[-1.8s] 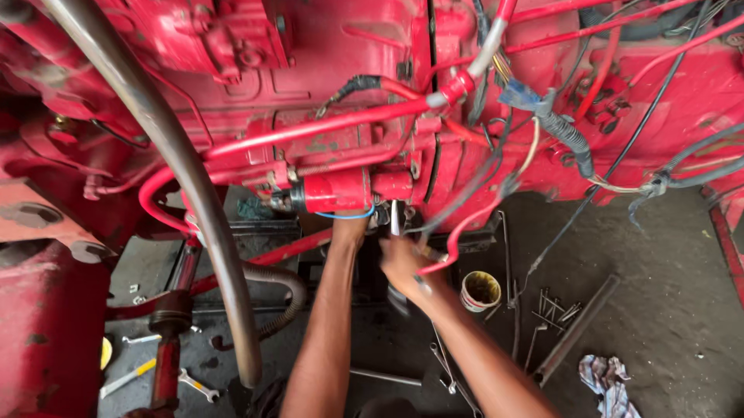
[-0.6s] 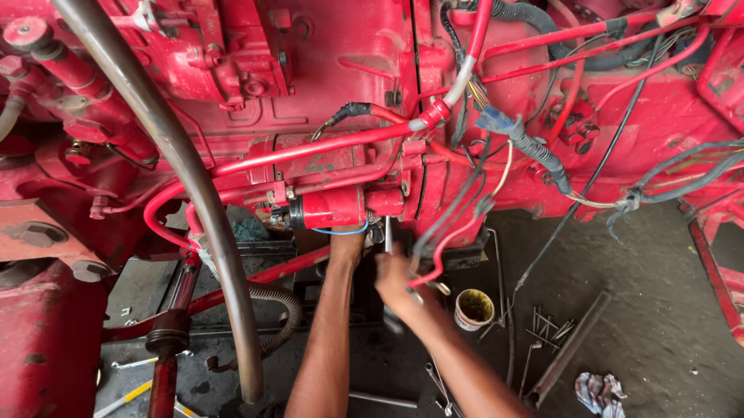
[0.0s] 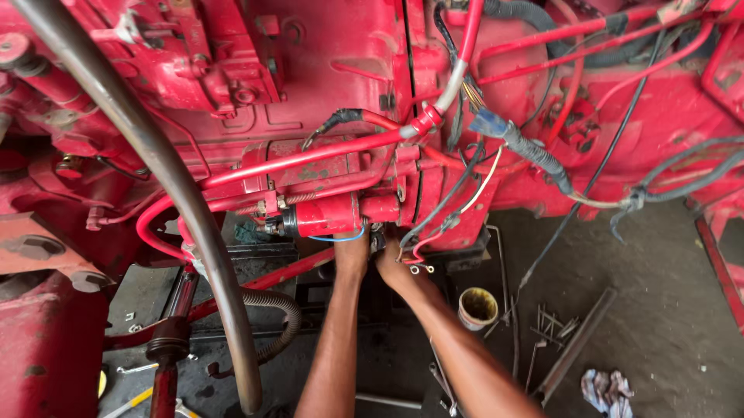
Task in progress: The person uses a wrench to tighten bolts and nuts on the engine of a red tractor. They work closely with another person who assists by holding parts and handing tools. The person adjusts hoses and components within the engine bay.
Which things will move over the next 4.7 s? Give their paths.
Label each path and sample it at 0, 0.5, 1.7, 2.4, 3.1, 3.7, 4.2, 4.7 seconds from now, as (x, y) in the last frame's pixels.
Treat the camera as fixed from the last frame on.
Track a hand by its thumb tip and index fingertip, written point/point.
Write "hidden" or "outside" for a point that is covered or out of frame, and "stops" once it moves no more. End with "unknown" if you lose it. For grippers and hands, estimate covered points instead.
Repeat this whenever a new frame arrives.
combination wrench with red paint: (379, 240) (394, 282) (388, 267) (408, 279) (397, 305) (381, 341) hidden hidden
left hand: (367, 218)/(362, 210) (370, 218)/(367, 213) (380, 221)/(371, 214) (377, 219)/(368, 212) (372, 207)/(362, 194) (351, 293)/(343, 305) outside/(337, 19) (348, 43)/(352, 85)
right hand: (375, 241)/(381, 237) (382, 264)/(390, 259) (375, 245)/(377, 243) (400, 269)/(402, 273) (364, 214)/(362, 211) (395, 341)/(392, 327) unknown

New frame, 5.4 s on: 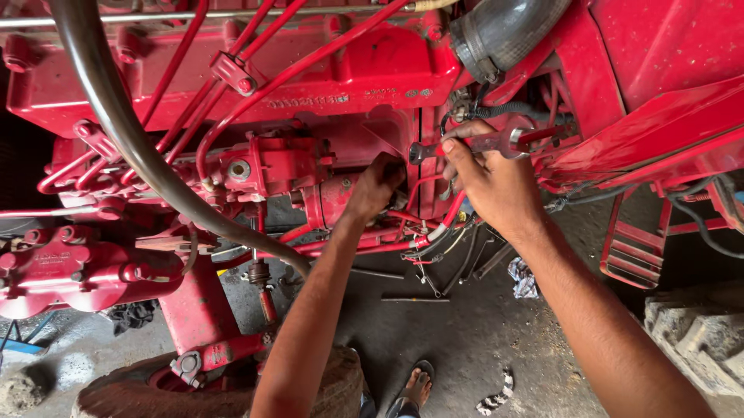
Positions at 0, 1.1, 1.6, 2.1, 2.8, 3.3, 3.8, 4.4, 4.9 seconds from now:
combination wrench with red paint: (486, 143) (428, 139) (413, 130) (405, 200) (410, 205) (407, 154) (419, 146) (417, 220) (421, 175)
left hand: (405, 166)/(398, 161) (390, 180)/(386, 175) (388, 177)/(393, 177) (390, 183)/(398, 172) (383, 186)/(389, 166) (382, 188)/(393, 176) (387, 192)/(393, 177) (381, 188)/(387, 164) (382, 189)/(384, 170)
right hand: (447, 143)/(445, 147) (426, 138)/(427, 144) (406, 134)/(415, 140) (396, 224)/(412, 223) (402, 230)/(404, 211) (405, 158)/(416, 139) (411, 154)/(420, 149) (409, 242)/(412, 220) (415, 173)/(426, 163)

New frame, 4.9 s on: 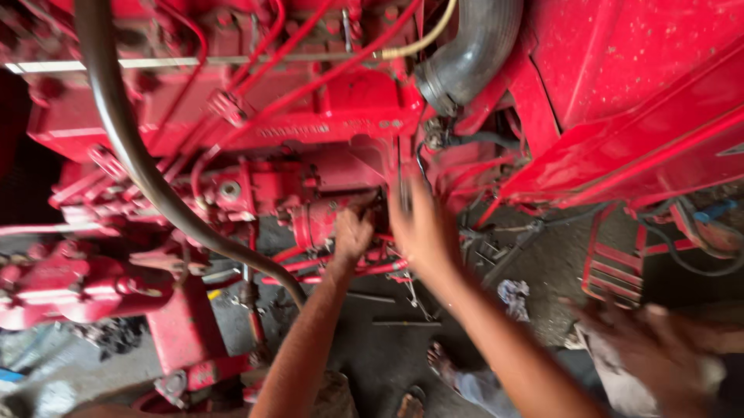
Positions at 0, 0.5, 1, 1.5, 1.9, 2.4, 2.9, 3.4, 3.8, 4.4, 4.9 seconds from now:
combination wrench with red paint: (402, 197) (403, 161) (404, 216) (395, 249) (403, 242) (406, 238) (406, 195) (404, 192) (387, 206) (392, 244) (393, 233)
left hand: (371, 209)/(373, 191) (375, 216)/(380, 203) (375, 210)/(381, 194) (374, 211)/(377, 193) (379, 216)/(382, 192) (377, 215)/(377, 190) (374, 226)/(379, 215) (372, 214)/(377, 196) (371, 215)/(378, 202) (371, 211)/(382, 181) (371, 212)/(379, 191)
right hand: (396, 195)/(407, 186) (397, 171)/(409, 164) (397, 219)/(406, 214) (390, 255)/(394, 237) (400, 246)/(405, 230) (403, 250)/(411, 241) (402, 195)/(412, 177) (398, 194)/(399, 186) (396, 194)/(391, 204) (381, 269)/(382, 254) (407, 221)/(396, 230)

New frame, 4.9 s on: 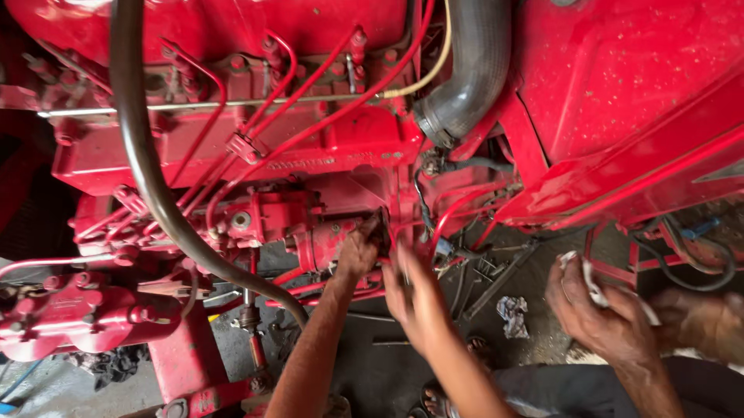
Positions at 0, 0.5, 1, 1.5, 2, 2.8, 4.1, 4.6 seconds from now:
combination wrench with red paint: (398, 258) (403, 244) (394, 243) (466, 241) hidden hidden hidden hidden
left hand: (374, 235)/(381, 215) (378, 234)/(386, 221) (375, 235)/(376, 206) (377, 225)/(377, 207) (397, 235)/(384, 206) (397, 211)/(387, 227) (386, 217)/(386, 231) (388, 238)/(386, 239)
right hand: (411, 246)/(400, 255) (412, 230)/(402, 243) (401, 267)/(392, 270) (458, 230)/(460, 221) (422, 155)/(427, 163) (438, 272)/(394, 272) (437, 252)/(428, 233) (404, 243)/(391, 239)

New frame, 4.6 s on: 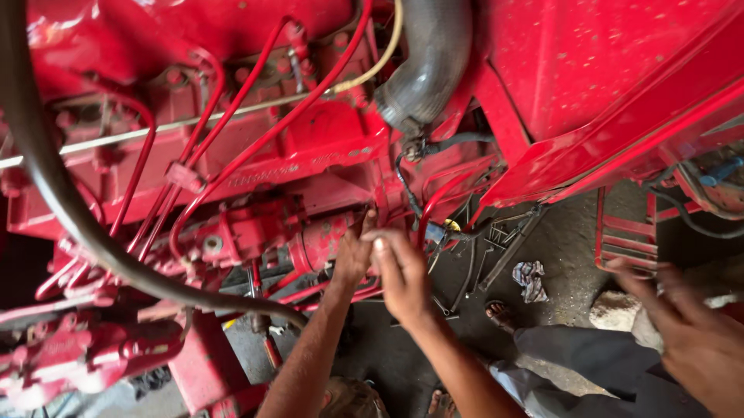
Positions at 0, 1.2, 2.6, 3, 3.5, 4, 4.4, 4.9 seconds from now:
chrome socket wrench bar: hidden hidden (402, 136) (392, 136) (383, 215) (371, 220) (372, 213) (370, 204)
left hand: (374, 225)/(375, 226) (371, 212)/(364, 196) (366, 158)/(360, 142) (363, 160)/(356, 145) (356, 213)/(358, 196) (345, 213)/(334, 206) (341, 210)/(333, 204) (340, 203)/(335, 198)
right hand: (377, 238)/(364, 235) (384, 198)/(376, 202) (386, 133)/(383, 111) (381, 124)/(384, 120) (388, 129)/(388, 127) (390, 131)/(392, 131) (385, 125)/(387, 124) (385, 130)/(384, 123)

